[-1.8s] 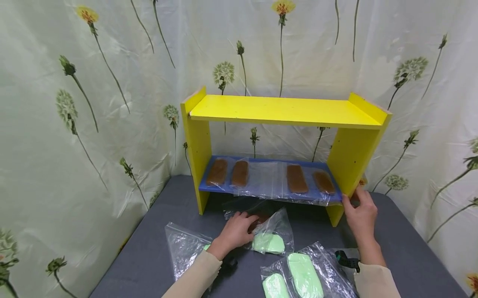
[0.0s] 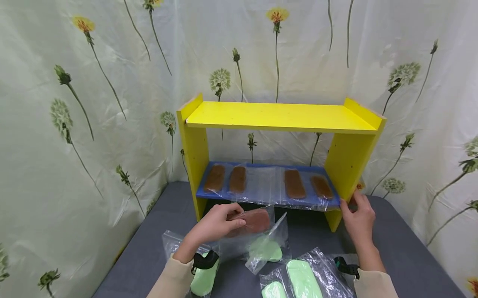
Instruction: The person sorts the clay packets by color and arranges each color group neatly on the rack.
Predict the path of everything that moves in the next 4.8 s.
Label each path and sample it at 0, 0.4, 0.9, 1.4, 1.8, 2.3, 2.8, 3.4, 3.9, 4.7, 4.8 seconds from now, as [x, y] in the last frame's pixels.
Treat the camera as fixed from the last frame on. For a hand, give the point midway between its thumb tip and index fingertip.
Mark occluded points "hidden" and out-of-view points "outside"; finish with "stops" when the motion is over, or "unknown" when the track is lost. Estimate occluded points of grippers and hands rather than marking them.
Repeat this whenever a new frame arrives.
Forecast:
brown clay packet: [250, 221] [248, 211] [260, 191] [264, 165] [263, 178] [264, 181] stops
left hand: [244, 222] [244, 204] [255, 194] [259, 164] [263, 178] [263, 184] [262, 185] [262, 182] [256, 193] [228, 247] [223, 255]

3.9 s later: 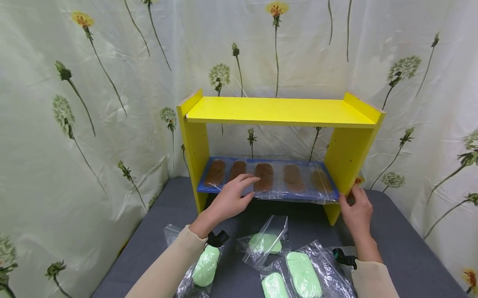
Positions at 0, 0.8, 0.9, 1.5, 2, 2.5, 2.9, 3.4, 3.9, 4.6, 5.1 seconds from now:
green clay packet: [206, 266] [206, 266] [206, 266] [211, 263] [215, 261] [211, 246] [214, 247] [221, 227] [224, 200] [222, 136] [207, 100]
left hand: [255, 187] [228, 240] [223, 248] [221, 261] [223, 257] [217, 243] [217, 239] [221, 218] [224, 193] [216, 127] [200, 91]

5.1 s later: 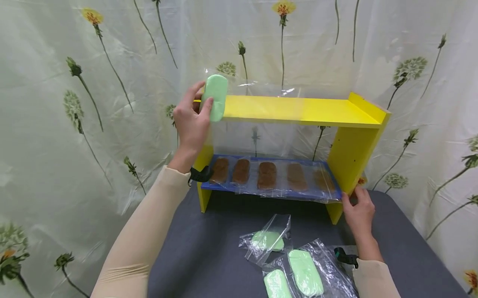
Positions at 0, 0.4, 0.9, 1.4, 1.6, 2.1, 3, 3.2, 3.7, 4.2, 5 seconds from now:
left hand: [207, 89] [212, 89] [226, 116] [229, 116] [229, 116] [230, 113] [257, 189] [264, 212] [262, 236] [263, 243] [267, 241]

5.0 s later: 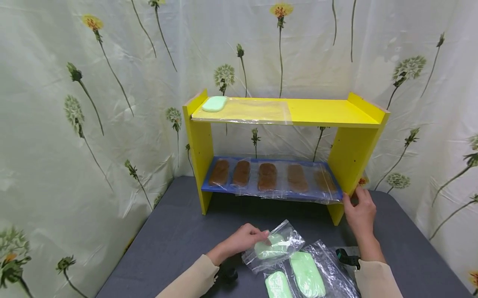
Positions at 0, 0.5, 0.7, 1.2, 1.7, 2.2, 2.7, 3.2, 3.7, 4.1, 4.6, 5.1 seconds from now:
green clay packet: [270, 246] [267, 227] [269, 219] [265, 189] [263, 136] [239, 85] [237, 103] [240, 106] stops
left hand: [267, 242] [258, 233] [266, 227] [259, 195] [256, 143] [237, 89] [237, 98] [235, 114] [236, 97] [215, 107] [189, 146] [192, 169]

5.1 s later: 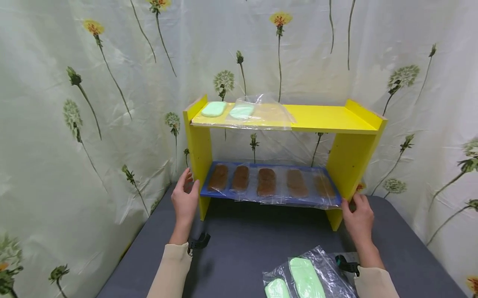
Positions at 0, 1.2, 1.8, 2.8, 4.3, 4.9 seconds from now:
large green clay packet: [306, 278] [306, 278] [306, 278] [308, 279] [321, 233] [318, 219]
left hand: [191, 174] [199, 183] stops
right hand: [346, 199] [345, 201] [339, 221] [298, 278] [326, 232] [323, 228]

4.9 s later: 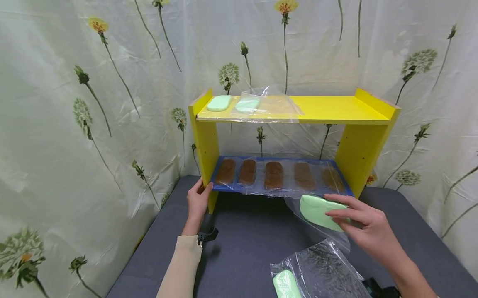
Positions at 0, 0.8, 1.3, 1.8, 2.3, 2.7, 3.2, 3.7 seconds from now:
large green clay packet: [326, 213] [331, 153] [348, 88] [345, 102] [342, 106] [347, 105] stops
right hand: [331, 222] [345, 158] [355, 101] [343, 108] [341, 114] [339, 118] [348, 118] [323, 163]

